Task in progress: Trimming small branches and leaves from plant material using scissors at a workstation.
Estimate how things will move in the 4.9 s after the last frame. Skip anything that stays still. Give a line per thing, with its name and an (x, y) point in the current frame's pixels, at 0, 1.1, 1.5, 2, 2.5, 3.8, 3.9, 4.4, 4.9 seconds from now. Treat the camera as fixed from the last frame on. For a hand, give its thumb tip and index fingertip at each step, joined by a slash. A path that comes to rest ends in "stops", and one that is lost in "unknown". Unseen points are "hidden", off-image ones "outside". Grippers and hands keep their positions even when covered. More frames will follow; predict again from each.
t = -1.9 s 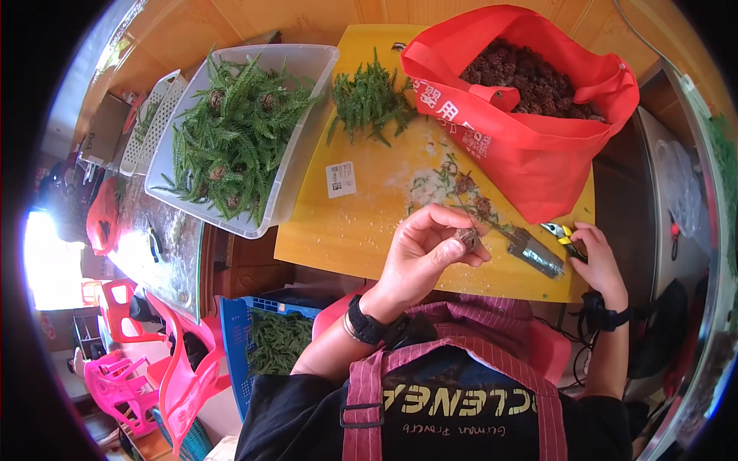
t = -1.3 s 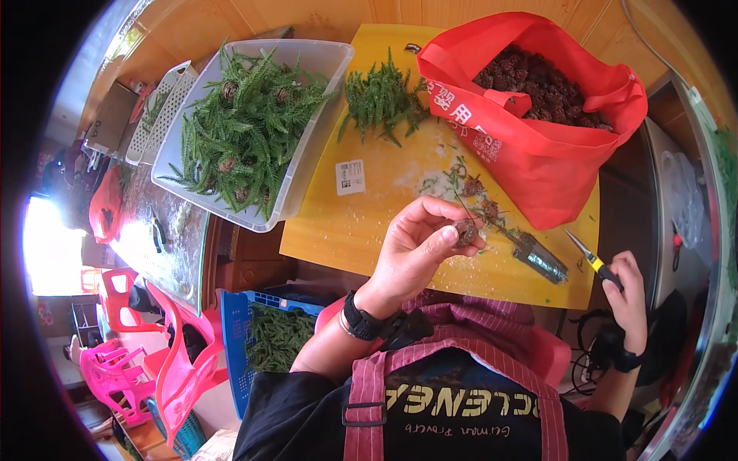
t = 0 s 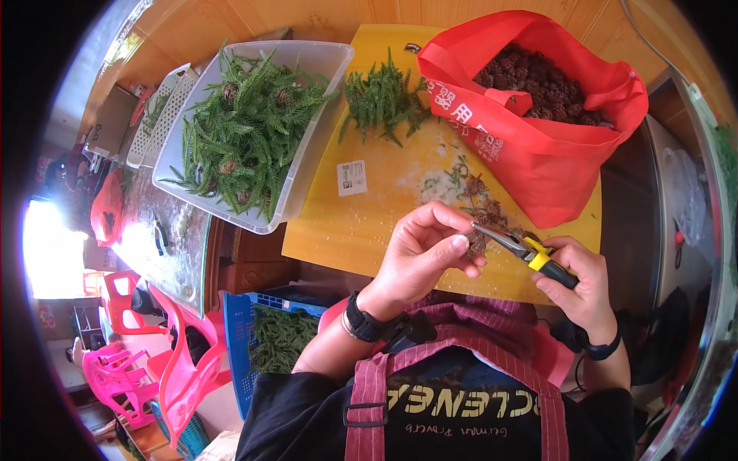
yellow and black needle-nose pliers: (533, 254) (528, 244) (527, 244) (572, 245) stops
small brown pine cone: (474, 242) (472, 224) (465, 224) (458, 215) (424, 205) (411, 216) (406, 216) (393, 213) (411, 216)
left hand: (460, 241)/(463, 227) (475, 231)/(468, 202) (473, 224)/(468, 207) (460, 223)/(453, 202) (417, 201)/(430, 188) (395, 208)/(416, 197) (388, 206)/(415, 198) (374, 203)/(406, 190) (405, 219)/(409, 203)
right hand: (535, 284)/(555, 276) (528, 274)/(552, 271) (529, 273)/(551, 272) (579, 269)/(589, 268) (574, 269)/(585, 261) (450, 251)/(446, 223) (414, 287)/(412, 229) (432, 249)/(437, 195) (504, 213)/(503, 206)

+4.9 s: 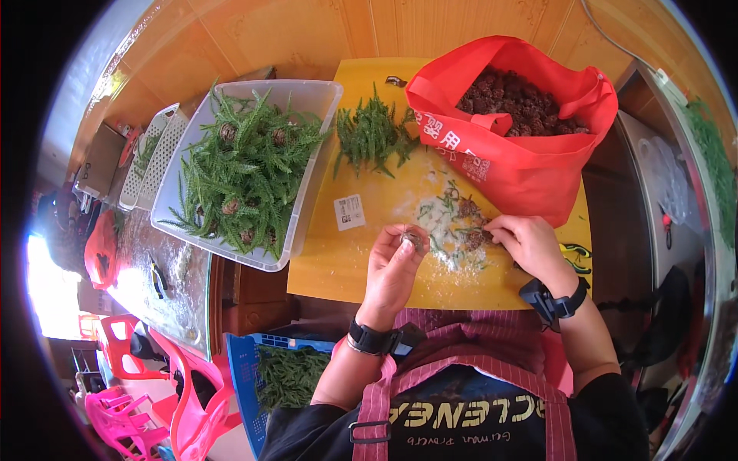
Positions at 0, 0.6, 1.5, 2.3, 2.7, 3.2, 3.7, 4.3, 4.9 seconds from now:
small brown pine cone: (412, 241) (420, 246) (447, 260) (496, 240) (515, 262) (492, 237) (493, 238) (494, 239) (498, 253)
green fir sprig ring: hidden hidden hidden hidden hidden (440, 219) (452, 227) (451, 230) (450, 244)
left hand: (407, 244)/(408, 229) (422, 257)/(415, 234) (447, 273)/(444, 255) (404, 145)/(409, 132) (402, 129)/(391, 117) (413, 218)/(407, 182) (458, 277)/(427, 197) (460, 253)/(434, 195) (456, 250)/(442, 223)
right hand: (498, 228)/(496, 221) (490, 229)/(489, 223) (475, 255)/(471, 243) (488, 245)/(478, 213) (505, 269)/(497, 232) (489, 241)/(476, 215) (471, 239)/(463, 222) (478, 242)/(477, 230) (478, 260)/(481, 245)

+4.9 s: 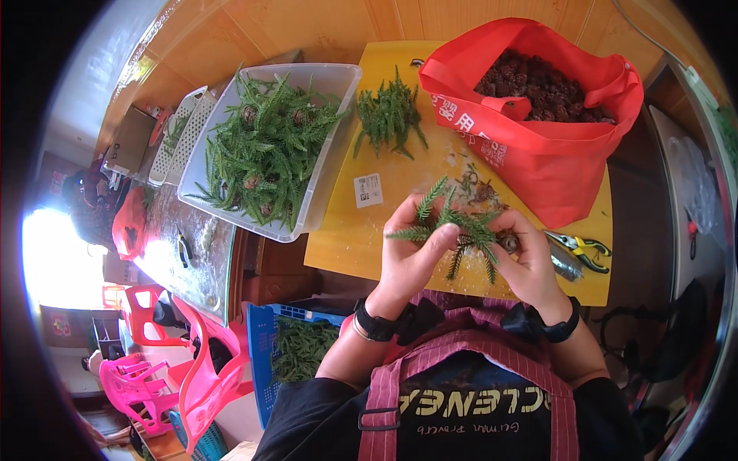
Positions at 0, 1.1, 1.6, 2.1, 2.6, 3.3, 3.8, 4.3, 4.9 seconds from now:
small brown pine cone: (507, 241) (519, 241) (529, 251) (531, 257) (546, 244) (544, 248) (531, 247) (538, 249) (530, 239)
green fir sprig ring: (458, 227) (461, 230) (473, 243) (481, 248) (485, 249) (490, 257) (487, 247) stops
left hand: (462, 233)/(450, 206) (449, 224)/(444, 198) (461, 246)/(470, 222) (470, 252)/(472, 247) (473, 247)/(477, 241) (488, 249)/(490, 260) (477, 231)/(490, 236) (474, 228)/(485, 230) (482, 250)/(481, 238)
right hand: (486, 246)/(490, 231) (499, 247)/(499, 232) (510, 245)/(511, 235) (508, 254)/(499, 236) (509, 254)/(508, 248) (504, 265)/(506, 264) (513, 248)/(509, 240) (513, 250)/(514, 232) (507, 247)/(515, 229)

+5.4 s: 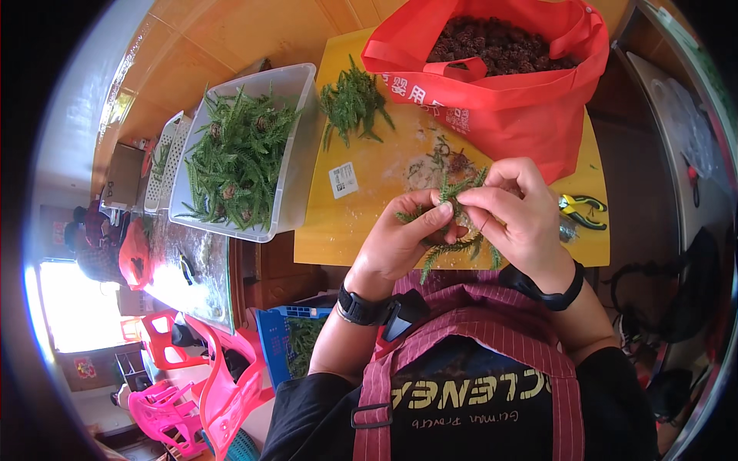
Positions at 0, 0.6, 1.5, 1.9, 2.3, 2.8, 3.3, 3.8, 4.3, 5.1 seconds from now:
small brown pine cone: (494, 208) (484, 216) hidden hidden (488, 210) (492, 211) (511, 215) (515, 220) (514, 209) (495, 246)
green fir sprig ring: (453, 216) (449, 226) (447, 221) (457, 220) (460, 216) (457, 216) (463, 227) (464, 218) (454, 207) (454, 199)
left hand: (444, 204)/(457, 207) (441, 216)/(451, 221) (451, 223)/(427, 193) (448, 219)/(448, 209) (441, 217)/(445, 211) (444, 212)/(419, 165) (451, 228)/(452, 205) (455, 229)/(448, 185) (437, 203)/(428, 161) (435, 213)/(429, 205)
right hand: (476, 208)/(474, 198) (466, 213)/(470, 197) (464, 218)/(469, 202) (467, 216)/(472, 197) (470, 214)/(474, 190) (473, 211)/(480, 194) (481, 222)/(489, 205) (488, 224)/(497, 206) (488, 209)/(497, 195) (501, 257)/(493, 206)

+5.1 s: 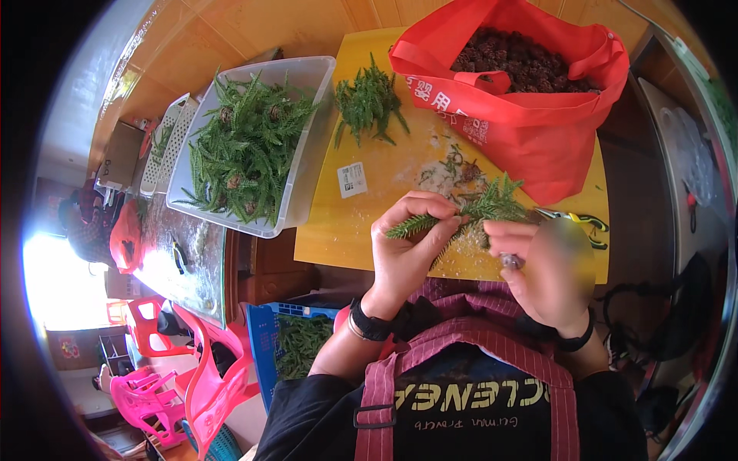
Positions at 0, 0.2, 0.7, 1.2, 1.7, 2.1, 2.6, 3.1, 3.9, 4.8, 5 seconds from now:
small brown pine cone: (511, 260) (497, 245) (489, 230) (488, 221) (486, 219) hidden hidden hidden hidden hidden hidden
green fir sprig ring: (470, 211) (466, 210) (467, 219) (469, 217) (465, 222) (470, 230) (475, 234) (482, 249) (490, 267) stops
left hand: (450, 223)/(446, 214) (450, 220)/(442, 211) (465, 227)/(460, 213) (467, 221)/(463, 205) (469, 230)/(461, 211) (468, 234)/(461, 217) (467, 240)/(460, 224) (481, 253)/(472, 241) (490, 255)/(480, 243) (485, 267)/(478, 254) (483, 265)/(477, 250)
right hand: (514, 271)/(515, 222) (497, 257)/(489, 229) (486, 243)/(515, 187) (487, 232)/(489, 192) (485, 232)/(491, 197) (488, 241)/(495, 189) (492, 244)/(516, 179) (501, 238)/(496, 203) (492, 249)/(500, 237) (524, 266)/(502, 252) (525, 262)/(503, 250)

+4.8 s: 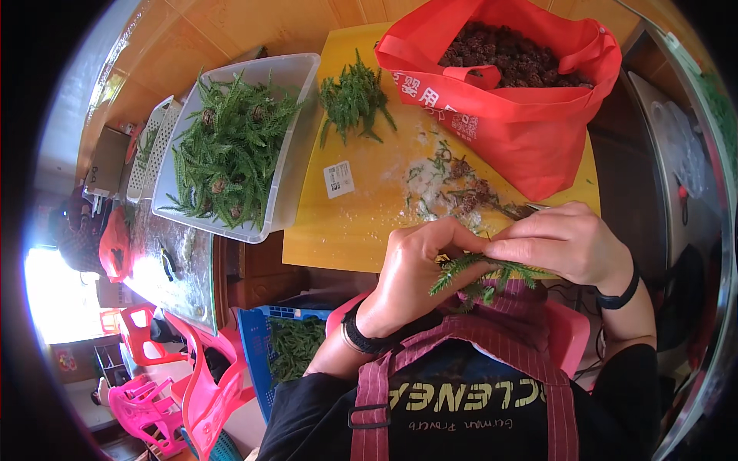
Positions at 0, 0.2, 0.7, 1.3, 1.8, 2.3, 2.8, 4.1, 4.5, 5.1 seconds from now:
yellow and black needle-nose pliers: hidden hidden hidden hidden hidden hidden hidden (594, 233) (561, 243) (548, 233)
green fir sprig ring: (484, 272) (481, 271) (489, 271) (493, 239) (502, 246) (499, 257) (500, 264) (482, 261) (480, 271) (483, 235)
left hand: (478, 265)/(471, 252) (476, 264)/(470, 248) (487, 268)/(478, 252) (508, 260)/(491, 214) (499, 252)/(495, 223) (489, 252)/(489, 239) (484, 256)/(484, 244) (471, 262)/(459, 233) (468, 265)/(464, 241) (461, 236)/(472, 222)
right hand: (518, 264)/(496, 251) (519, 260)/(497, 249) (530, 251)/(515, 247) (513, 228)/(516, 215) (519, 234)/(518, 216) (517, 237)/(520, 224) (513, 237)/(519, 222) (607, 253)/(619, 245) (576, 276)/(603, 257) (561, 272)/(585, 254)

